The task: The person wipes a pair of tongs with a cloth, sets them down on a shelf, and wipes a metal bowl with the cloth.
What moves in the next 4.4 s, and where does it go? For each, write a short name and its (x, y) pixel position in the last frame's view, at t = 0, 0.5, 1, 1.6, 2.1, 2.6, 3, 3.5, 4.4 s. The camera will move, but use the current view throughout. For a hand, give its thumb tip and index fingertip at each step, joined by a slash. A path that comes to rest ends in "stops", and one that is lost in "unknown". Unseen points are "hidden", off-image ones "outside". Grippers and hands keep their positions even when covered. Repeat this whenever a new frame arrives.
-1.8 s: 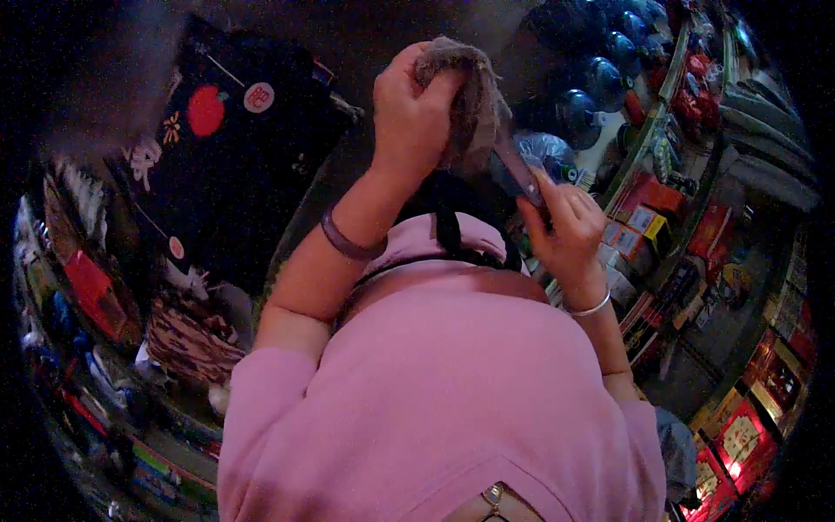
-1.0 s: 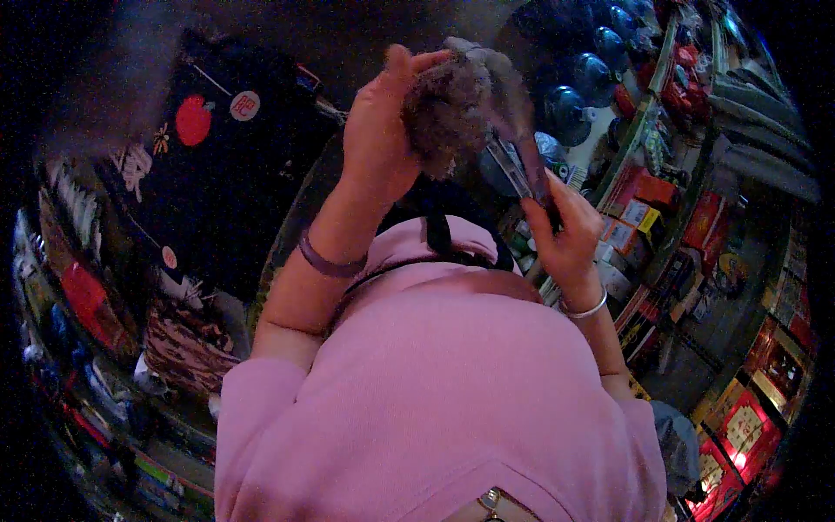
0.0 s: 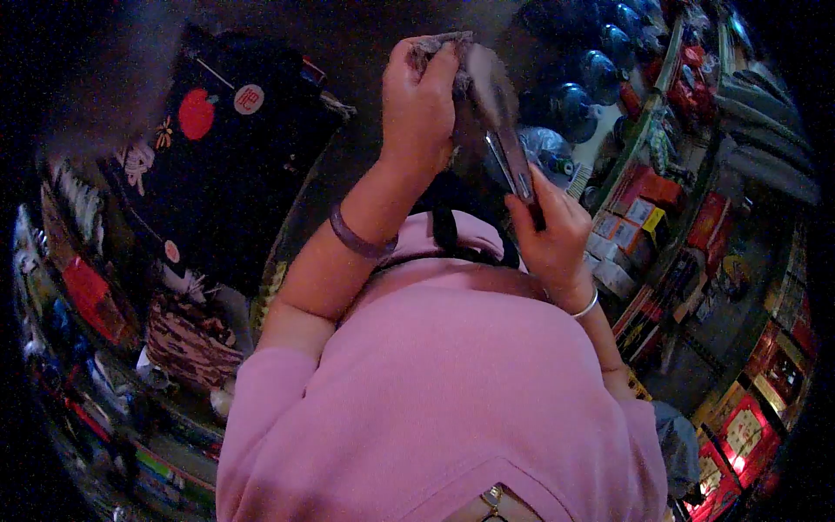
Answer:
metal tongs: (504, 136) (508, 138) (524, 133) (513, 144) (513, 146) (526, 137) (529, 128) (518, 139) (521, 142)
gray cloth: (444, 68) (449, 71) (453, 92) (452, 91) (454, 98) (467, 109) (461, 79) (464, 92) (473, 115)
left hand: (456, 54)/(448, 40) (469, 60)/(464, 48) (426, 54)/(441, 43) (461, 61)/(457, 47) (458, 69)/(461, 51) (481, 89)/(474, 68) (459, 70)/(449, 42) (467, 73)/(458, 48) (475, 93)/(475, 64)
right hand: (512, 197)/(527, 162) (520, 199)/(534, 167) (532, 196)/(548, 160) (522, 200)/(536, 167) (526, 202)/(537, 171) (527, 197)/(542, 165) (528, 196)/(545, 161) (519, 196)/(536, 163) (527, 193)/(539, 164)

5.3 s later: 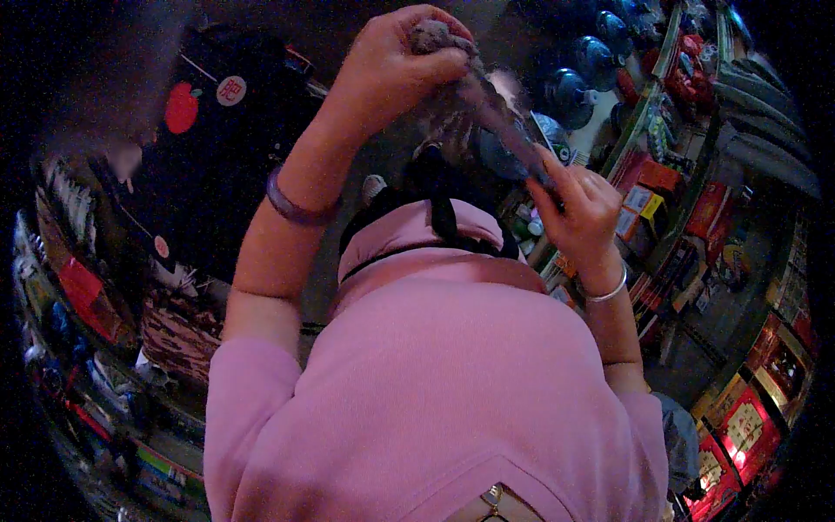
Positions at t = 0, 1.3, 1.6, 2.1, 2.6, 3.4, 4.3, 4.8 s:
metal tongs: (505, 128) (518, 122) (520, 124) (520, 124) (520, 125) (522, 137) (536, 102) (537, 88)
gray cloth: (446, 78) (445, 73) (445, 79) (441, 75) (441, 76) (457, 78) (457, 59) (463, 56)
left hand: (463, 59)/(463, 42) (466, 40)/(469, 34) (462, 37)/(465, 35) (458, 39)/(458, 34) (463, 37)/(465, 35) (484, 77)/(492, 64) (469, 12)/outside (451, 20)/outside
right hand: (535, 181)/(540, 147) (544, 183)/(553, 147) (544, 181)/(553, 145) (545, 181)/(553, 147) (547, 180)/(555, 145) (550, 187)/(551, 150) (549, 171)/(560, 132) (540, 160)/(555, 123)

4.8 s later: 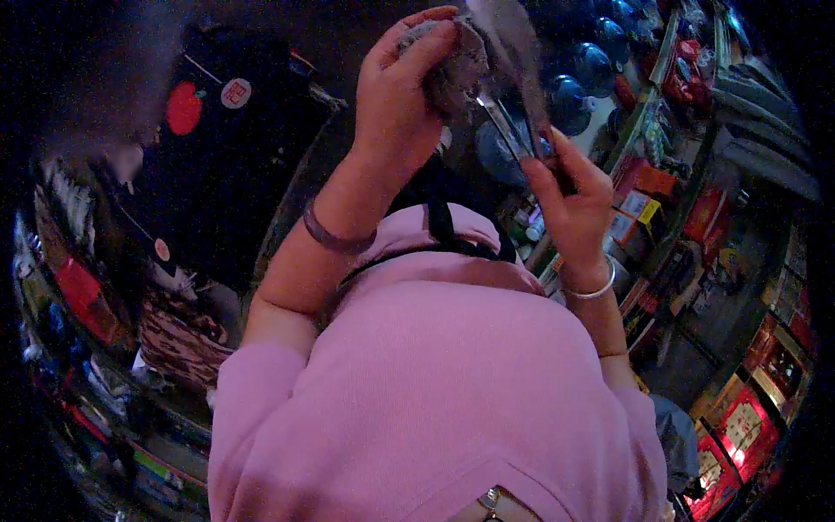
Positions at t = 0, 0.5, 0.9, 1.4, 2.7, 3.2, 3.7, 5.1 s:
metal tongs: (522, 94) (543, 84) (524, 162) (577, 85) outside hidden hidden hidden
gray cloth: (451, 65) (431, 82) (341, 74) outside outside outside hidden hidden
left hand: (440, 31)/(447, 12) (430, 62)/(427, 38) (322, 45)/(323, 27) outside outside outside unknown
right hand: (526, 161)/(540, 126) (563, 105)/(576, 82) (544, 196)/(524, 180) (612, 107)/(592, 95) outside unknown

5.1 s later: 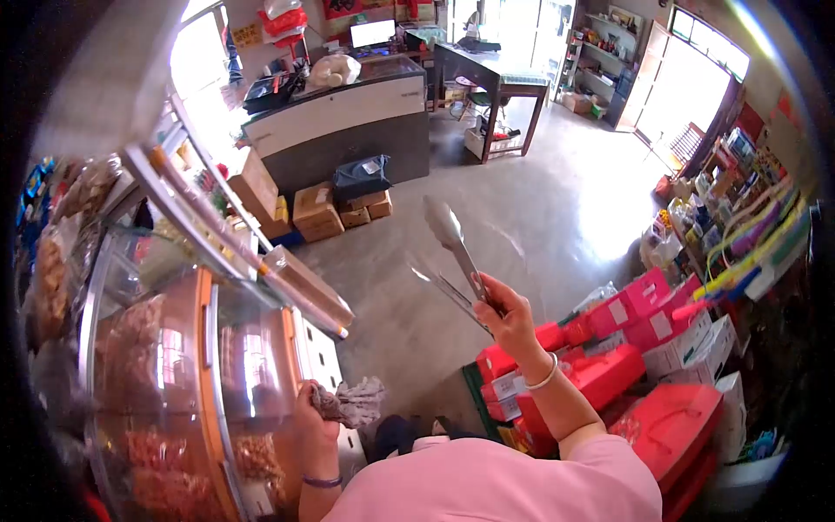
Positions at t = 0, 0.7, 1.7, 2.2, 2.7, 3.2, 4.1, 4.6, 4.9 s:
metal tongs: (457, 268) (387, 116) (202, 75) (113, 124) (114, 141) hidden hidden hidden (127, 146)
gray cloth: (348, 402) (331, 196) (282, 173) (268, 169) (260, 153) (253, 134) (213, 132) (196, 147) (182, 157)
left hand: (307, 382)/(313, 384) (314, 190)/(317, 189) (272, 172)/(275, 170) (258, 173)/(262, 172) (252, 162)/(254, 159) (245, 140)/(245, 141) (219, 147)/(214, 152) (212, 166)/(215, 169) (188, 170)/(189, 173)
right hand: (474, 306)/(476, 277) (397, 127)/(397, 117) (219, 76)/(213, 73) (131, 123)/(127, 123) (136, 129)/(135, 126) (160, 95)/(162, 103) (199, 120)/(198, 124) (187, 123)/(177, 131) (174, 144)/(165, 152)

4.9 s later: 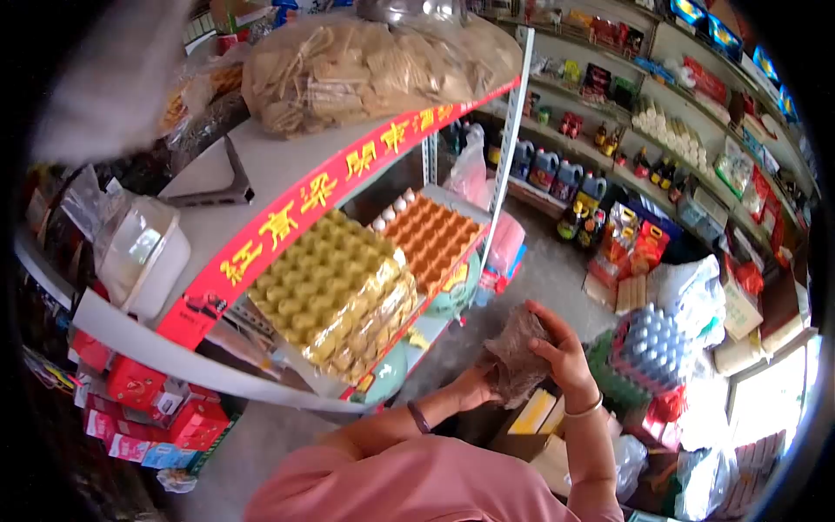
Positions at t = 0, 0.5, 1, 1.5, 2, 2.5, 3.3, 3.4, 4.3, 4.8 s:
gray cloth: (517, 358) (538, 256) (483, 5) outside outside (479, 4) (464, 13) outside outside (299, 15)
metal bowl: (411, 10) (411, 10) (411, 10) (411, 10) (419, 8) (401, 6) outside outside (421, 22) (430, 8)
large clear bag of tan crackers: (378, 72) (378, 72) (378, 72) (378, 72) (378, 72) (378, 72) (378, 72) (378, 72) (387, 59) (343, 62)
left hand: (496, 359)/(512, 357) (519, 256)/(529, 253) (518, 101)/(516, 71) (484, 21)/outside (458, 13)/outside (437, 4)/outside outside outside (448, 25)/(486, 3) (478, 24)/outside
right hand: (529, 347)/(529, 308) (561, 254)/(554, 234) (494, 15)/outside outside outside (489, 20)/(474, 3) outside outside outside (315, 12)/(300, 15)

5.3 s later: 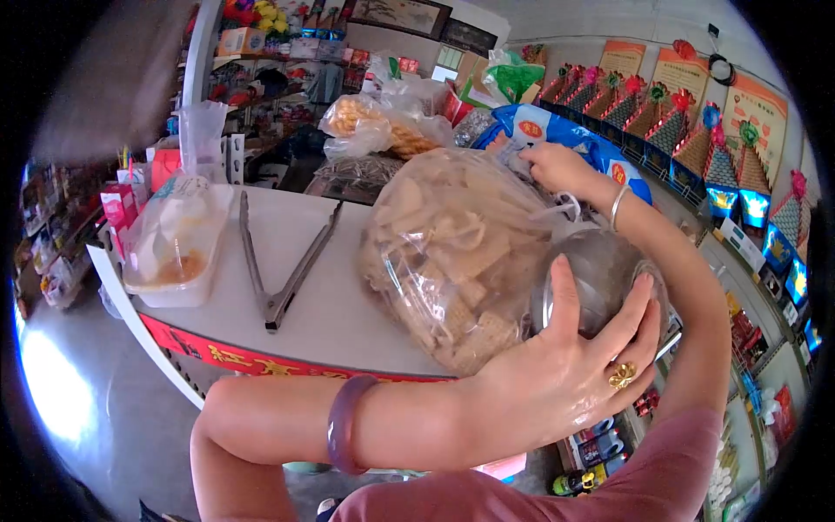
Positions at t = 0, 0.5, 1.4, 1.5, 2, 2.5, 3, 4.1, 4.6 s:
gray cloth: (515, 162) (475, 144) (496, 156) (507, 155) (594, 209) (626, 243) (677, 358) (429, 443) (385, 208)
metal bowl: (600, 290) (600, 290) (618, 293) (620, 293) (631, 305) (640, 310) (631, 229) (80, 213) (74, 237)
large clear bag of tan crackers: (470, 258) (470, 259) (492, 255) (503, 257) (566, 273) (607, 318) (498, 325) stops
left hand: (608, 400)/(637, 356) (607, 392)/(638, 353) (614, 388)/(653, 356) (613, 381)/(656, 356) (594, 365)/(645, 368) (575, 371)/(645, 357) (586, 280)/(626, 188) unknown
right hand: (529, 160)/(512, 146) (504, 155)/(485, 138) (518, 158)/(502, 141) (538, 178)/(516, 153) (627, 243)/(608, 229) (642, 261)/(630, 249) (689, 349)/(681, 334) (504, 424)/(474, 423) (463, 208)/(416, 208)

